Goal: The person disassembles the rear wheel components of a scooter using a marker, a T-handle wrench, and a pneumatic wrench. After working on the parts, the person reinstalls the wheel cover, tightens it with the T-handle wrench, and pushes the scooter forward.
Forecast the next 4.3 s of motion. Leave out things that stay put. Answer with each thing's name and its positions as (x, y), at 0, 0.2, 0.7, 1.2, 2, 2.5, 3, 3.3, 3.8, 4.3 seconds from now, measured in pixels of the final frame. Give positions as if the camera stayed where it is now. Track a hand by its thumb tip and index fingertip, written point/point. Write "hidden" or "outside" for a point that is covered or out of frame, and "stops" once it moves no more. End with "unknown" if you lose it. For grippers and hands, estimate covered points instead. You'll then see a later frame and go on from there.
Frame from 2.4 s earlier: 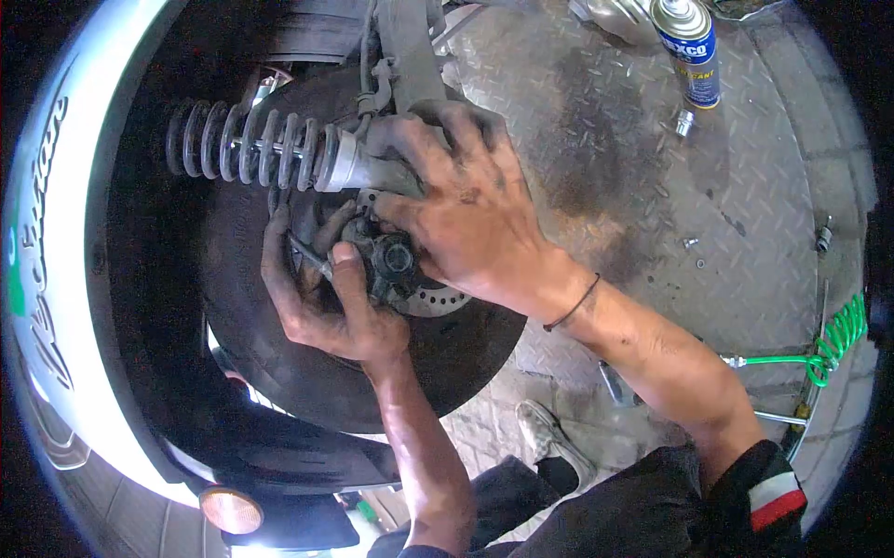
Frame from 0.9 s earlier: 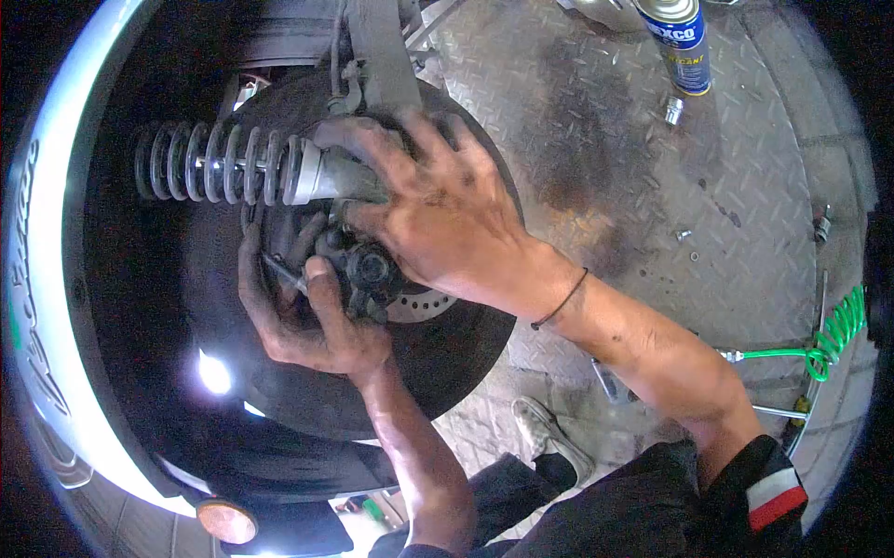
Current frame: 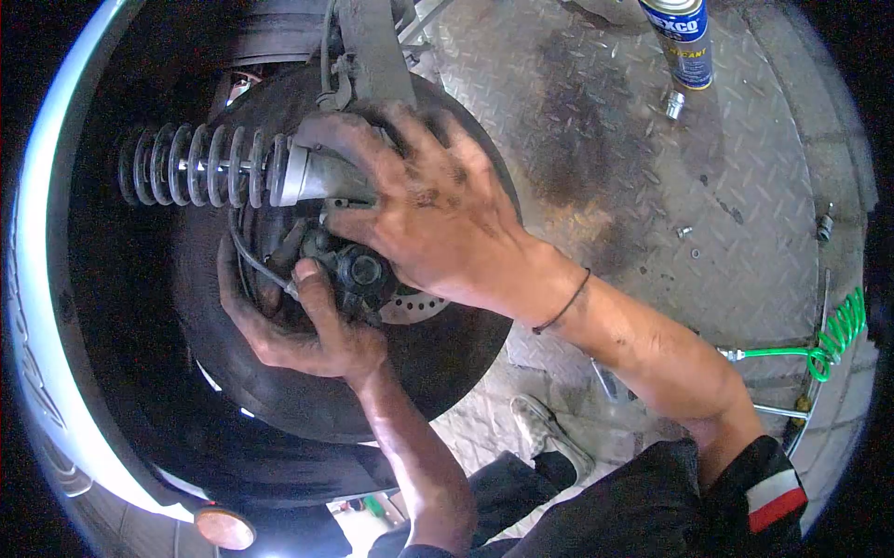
small steel bolt: (684, 230) (684, 230) (684, 230) (697, 241) (718, 260) (663, 270) (545, 326) (515, 323) (456, 316) (390, 307)
right hand: (360, 232)/(355, 217) (358, 237)/(335, 227) (371, 236)/(361, 219) (697, 246)/(696, 229) (738, 277)/(738, 262) (678, 284)/(684, 269) (559, 331)/(558, 311) (553, 313)/(552, 295) (494, 314)/(494, 286) (413, 309)/(414, 284)

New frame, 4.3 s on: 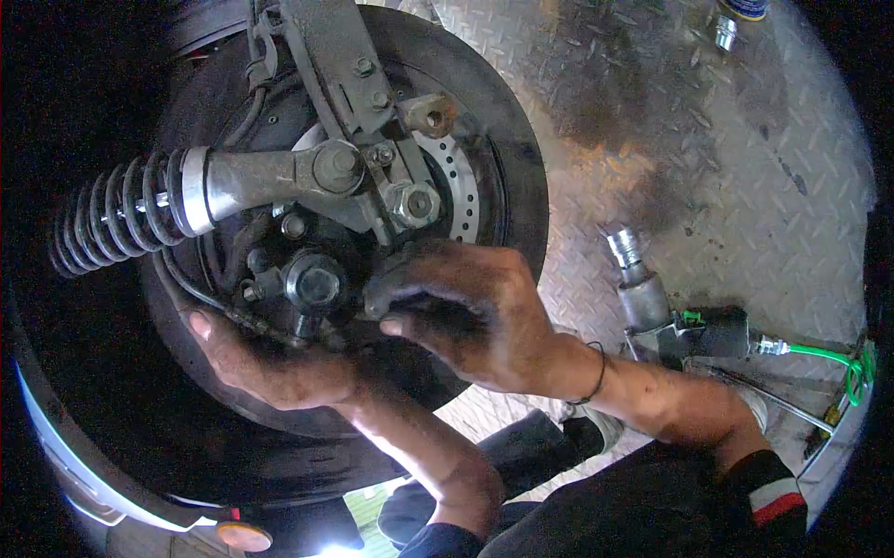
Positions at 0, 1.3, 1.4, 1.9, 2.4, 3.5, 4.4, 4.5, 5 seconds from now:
pneumatic impact wrench: (670, 332) (670, 332) (670, 332) (670, 332) (670, 332) (670, 332) (659, 360) (658, 363) (660, 387)
small chrome socket: (725, 32) (725, 32) (725, 32) (725, 32) (725, 32) (725, 32) (792, 170) (797, 190) (807, 298)
large chrome socket: (623, 247) (623, 247) (623, 247) (623, 247) (623, 247) (623, 247) (576, 183) (626, 141) (800, 239)
small steel bolt: (372, 314) (350, 316) (350, 316) (350, 317) (346, 331) hidden hidden hidden hidden
left hand: (230, 330)/(189, 290) (221, 323)/(188, 292) (208, 314)/(197, 269) (212, 302)/(185, 272) (208, 322)/(166, 276) (567, 412)/(512, 396) (597, 175)/(556, 162) (643, 154)/(592, 118) (765, 264)/(743, 222)
right hand: (393, 324)/(388, 296) (381, 335)/(368, 301) (379, 335)/(364, 297) (386, 331)/(369, 294) (381, 341)/(374, 295) (724, 103)/(713, 75) (668, 328)/(658, 295) (669, 333)/(664, 304) (803, 321)/(820, 297)

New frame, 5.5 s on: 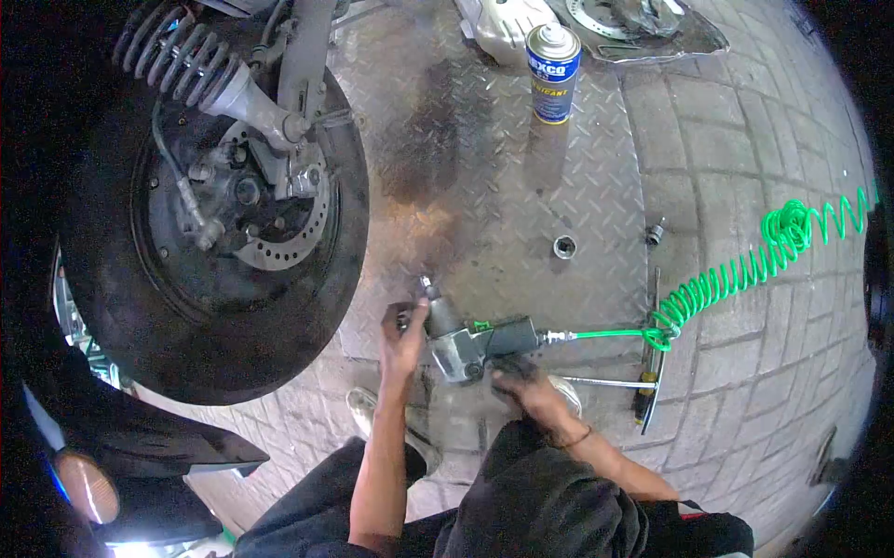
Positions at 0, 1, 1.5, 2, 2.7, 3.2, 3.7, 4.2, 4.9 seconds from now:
pneumatic impact wrench: (467, 346) (552, 392) (541, 415) (520, 410) (422, 299) (388, 198) (379, 206) (387, 202) (385, 210)
small chrome socket: (404, 319) (393, 292) (405, 298) (362, 315) (272, 257) (243, 238) (245, 238) stops
left hand: (422, 303)/(413, 306) (356, 283)/(388, 268) (373, 295)/(424, 276) (321, 333)/(380, 291) (269, 272)/(303, 217) (252, 248)/(274, 205) (256, 256)/(276, 212) (268, 209)/(304, 176) (269, 209)/(302, 182)
right hand: (496, 370)/(495, 370) (575, 384)/(565, 344) (562, 406)/(551, 361) (552, 382)/(532, 344) (415, 273)/(417, 210) (317, 263)/(281, 170) (314, 238)/(307, 144) (332, 267)/(295, 124) (308, 277)/(286, 155)

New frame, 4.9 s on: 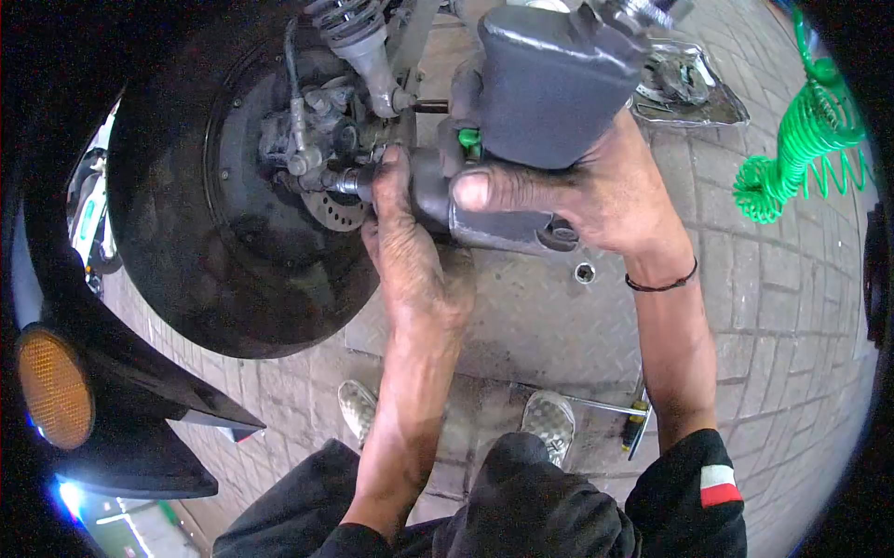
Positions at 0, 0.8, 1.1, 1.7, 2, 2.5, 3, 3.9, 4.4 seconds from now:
pneumatic impact wrench: (506, 179) (505, 180) (554, 159) (493, 97) (490, 99) (610, 144) (535, 341) (545, 355) (702, 370)
small chrome socket: (344, 181) (341, 179) (380, 136) (349, 101) (349, 101) (415, 119) (464, 328) (488, 326) (690, 304)
left hand: (387, 152)/(402, 146) (335, 185)/(398, 140) (399, 151)/(427, 126) (372, 221)/(352, 209) (328, 230)/(299, 223) (328, 197)/(322, 206) (353, 107)/(307, 91) (327, 213)/(298, 186) (521, 317)/(520, 304)
right hand: (461, 200)/(467, 102) (471, 200)/(481, 112) (543, 146)/(561, 78) (442, 69)/outside (432, 64)/outside (596, 122)/(612, 62) (534, 351)/(542, 316) (549, 369)/(563, 337) (724, 361)/(735, 351)

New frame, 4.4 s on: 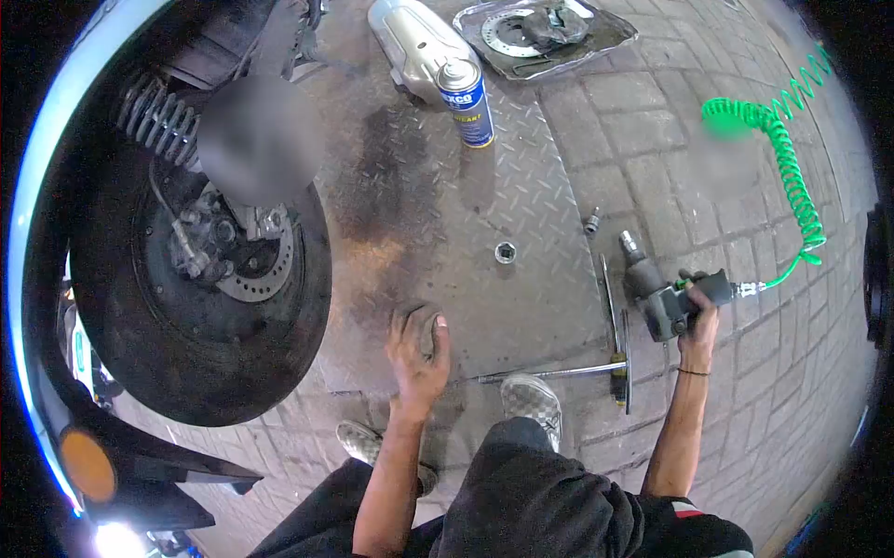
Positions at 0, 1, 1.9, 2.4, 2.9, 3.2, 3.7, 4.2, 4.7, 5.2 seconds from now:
white marker with green tip: hidden hidden outside (456, 271) (328, 296) (276, 326) (267, 322) stops
green marker cap: hidden hidden outside (408, 319) (391, 371) hidden hidden hidden hidden hidden
left hand: (438, 320)/(432, 309) (420, 261)/(399, 238) (382, 290)/(380, 278) (416, 331)/(428, 322) (371, 365)/(389, 371) (383, 388)/(381, 368) (380, 384)/(373, 360) (381, 380)/(375, 365) (380, 381)/(371, 359) (371, 385)/(371, 358)
right hand: (687, 285)/(696, 270) outside outside (402, 306)/(425, 289) (289, 303)/(291, 278) (254, 318)/(243, 295) (244, 316)/(234, 295) (245, 315)/(234, 293) (245, 318)/(233, 291) (246, 310)/(234, 290)

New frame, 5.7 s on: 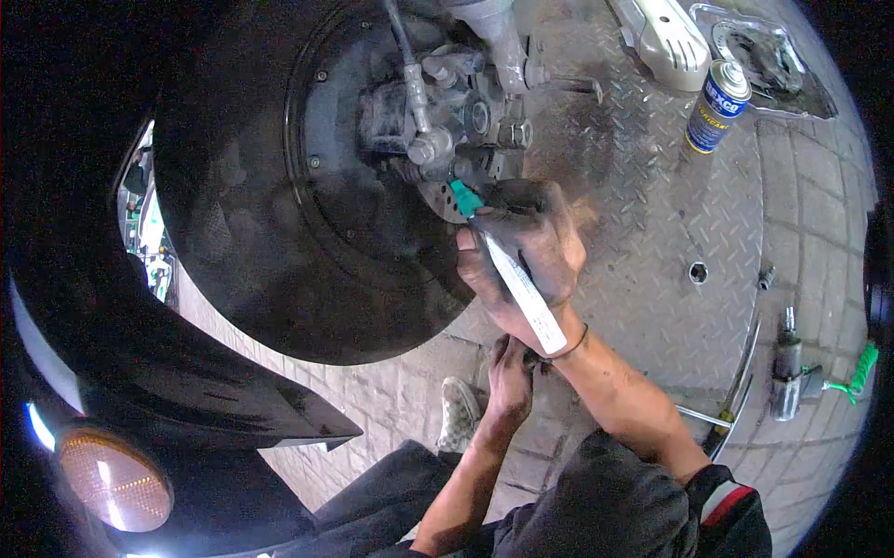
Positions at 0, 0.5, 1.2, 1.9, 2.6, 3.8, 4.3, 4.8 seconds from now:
white marker with green tip: (511, 272) (505, 273) (507, 272) (519, 266) (651, 312) (624, 289) (605, 271) (605, 271)
green marker cap: hidden hidden hidden hidden (556, 345) (618, 332) (601, 314) hidden
left hand: (520, 360)/(530, 334) (519, 362)/(529, 333) (518, 362)/(528, 329) (529, 352)/(527, 327) (571, 353)/(565, 326) (276, 262)/(213, 294) (461, 317)/(455, 306) (407, 336)/(412, 325)
right hand: (458, 242)/(471, 216) (452, 252)/(462, 218) (452, 244)/(473, 213) (466, 244)/(483, 211) (590, 325)/(609, 312) (609, 309)/(632, 299) (631, 306)/(642, 288) (545, 319)/(554, 297)

